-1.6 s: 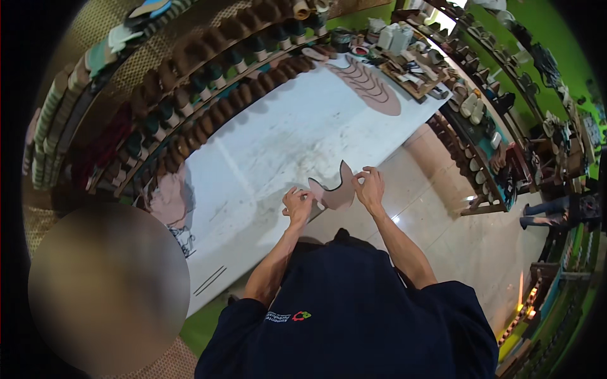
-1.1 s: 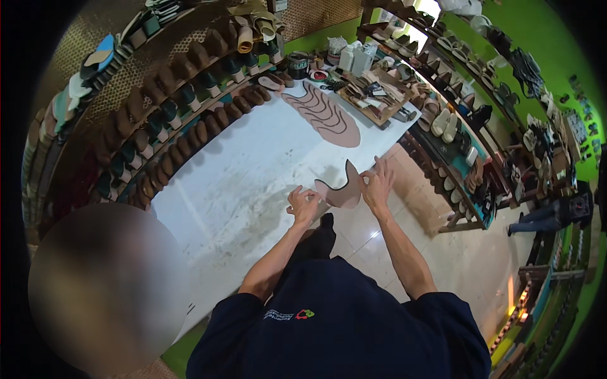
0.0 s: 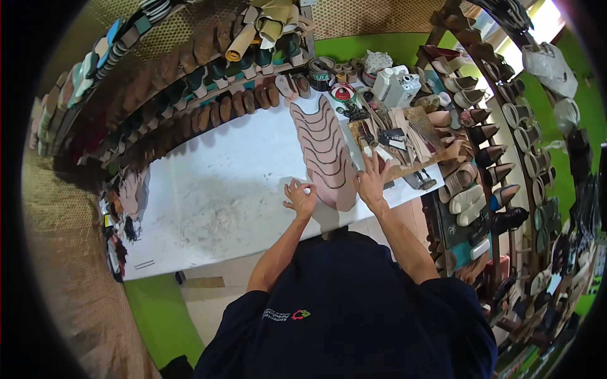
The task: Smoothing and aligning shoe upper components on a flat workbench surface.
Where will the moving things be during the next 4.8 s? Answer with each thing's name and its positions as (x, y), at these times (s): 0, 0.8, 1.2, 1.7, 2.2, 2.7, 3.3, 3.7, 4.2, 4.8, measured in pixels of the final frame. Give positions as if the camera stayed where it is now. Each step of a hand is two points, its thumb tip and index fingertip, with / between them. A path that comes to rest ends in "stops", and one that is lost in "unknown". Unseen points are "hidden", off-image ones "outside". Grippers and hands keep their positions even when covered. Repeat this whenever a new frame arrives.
pink U-shaped shoe upper: hidden hidden hidden hidden hidden hidden hidden (129, 190) (118, 188) (131, 212)
left hand: (315, 188)/(313, 188) (310, 193)/(302, 187) (289, 214)/(278, 207) (237, 244)/(228, 237) (205, 275)/(196, 271) (176, 278)/(168, 272) (149, 253)/(144, 245) (142, 231)/(139, 222) (146, 219)/(141, 206) (150, 230)/(144, 216)
right hand: (358, 178)/(359, 177) (352, 181)/(353, 173) (319, 199)/(318, 191) (259, 226)/(258, 220) (214, 250)/(212, 243) (173, 231)/(171, 226) (147, 210)/(140, 210) (146, 208)/(146, 208) (128, 187)/(129, 184) (149, 215)/(144, 211)

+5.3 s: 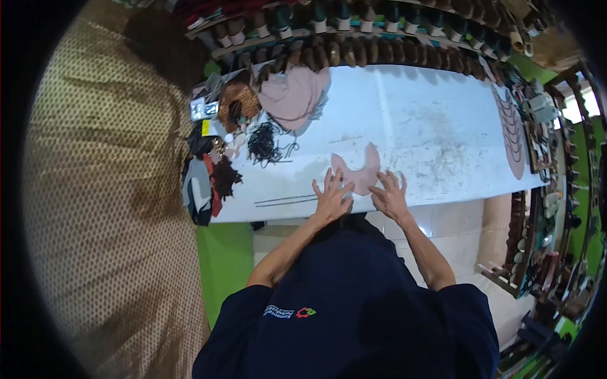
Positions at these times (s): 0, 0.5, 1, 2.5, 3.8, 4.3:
thin black trim strip: (286, 198) (286, 198) (279, 200) (366, 178) stops
left hand: (349, 198)/(352, 184) (305, 198)/(304, 192) (315, 195)/(314, 188) (334, 178)/(333, 173) (329, 170)/(333, 161) (331, 171)/(336, 166)
right hand: (373, 197)/(371, 190) (327, 194)/(328, 189) (317, 192)/(317, 186) (397, 192)/(401, 194) (342, 173)/(345, 171) (344, 169)/(346, 170)

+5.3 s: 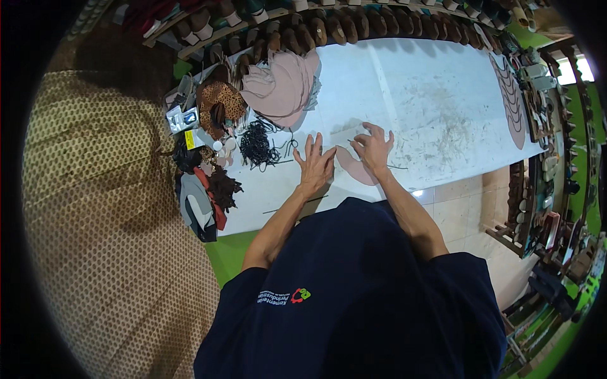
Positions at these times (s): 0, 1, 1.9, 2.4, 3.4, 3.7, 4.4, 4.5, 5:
right hand: (356, 142)/(357, 142) (342, 149)/(343, 146) (360, 154)/(361, 151) (359, 153)/(360, 153) (354, 158)/(358, 159) (351, 153)/(354, 153) (353, 160)/(356, 161) stops

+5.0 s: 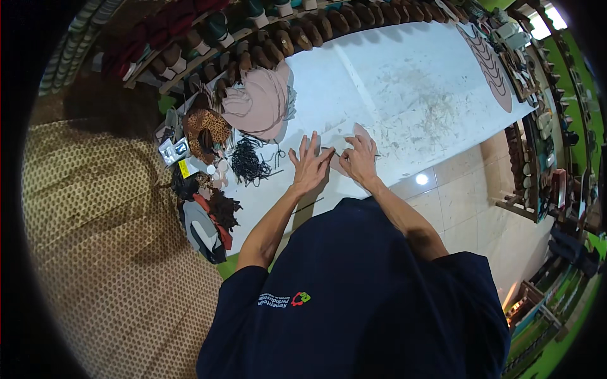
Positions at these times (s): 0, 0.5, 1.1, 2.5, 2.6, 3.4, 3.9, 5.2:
left hand: (326, 160)/(332, 149) (326, 163)/(335, 150) (327, 166)/(338, 153) (330, 166)/(337, 153) (330, 166)/(338, 153) (328, 167)/(339, 154) (328, 168)/(340, 156) (333, 171)/(346, 157)
right hand: (343, 159)/(345, 159) (342, 158)/(345, 158) (342, 158)/(345, 158) (359, 174)/(368, 171) (356, 174)/(366, 169) (353, 164)/(354, 161) (353, 163)/(355, 161) (354, 159)/(354, 158)

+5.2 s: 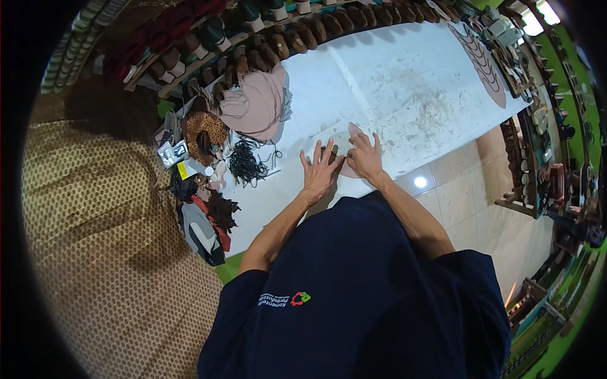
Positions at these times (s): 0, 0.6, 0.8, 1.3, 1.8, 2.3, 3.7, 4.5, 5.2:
left hand: (329, 171)/(342, 156) (335, 171)/(345, 159) (339, 172)/(345, 158) (341, 171)/(344, 159) (337, 174)/(341, 161) (338, 173)/(341, 159) (342, 176)/(342, 157) stops
right hand: (350, 158)/(350, 158) (349, 159)/(351, 155) (351, 159)/(355, 153) (362, 155)/(364, 152) (366, 159)/(366, 156) (374, 149)/(367, 142) (370, 143)/(370, 140) (362, 148)/(361, 146) (364, 148)/(363, 146)

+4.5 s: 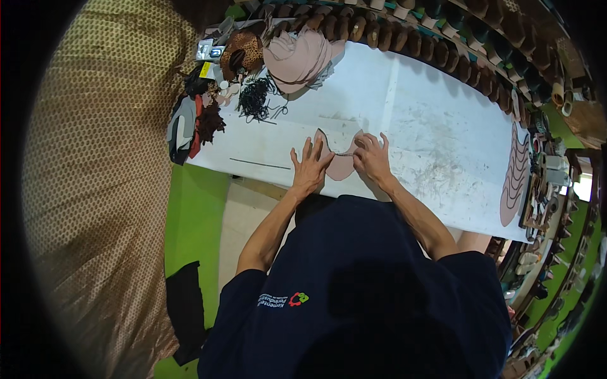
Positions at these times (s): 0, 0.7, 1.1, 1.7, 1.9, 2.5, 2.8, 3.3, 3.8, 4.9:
left hand: (324, 166)/(335, 152) (325, 167)/(334, 153) (323, 167)/(335, 154) (329, 169)/(340, 154) (330, 169)/(340, 152) (335, 170)/(343, 154) (337, 168)/(345, 154) (340, 170)/(346, 154) (341, 171)/(347, 154) (344, 167)/(349, 152)

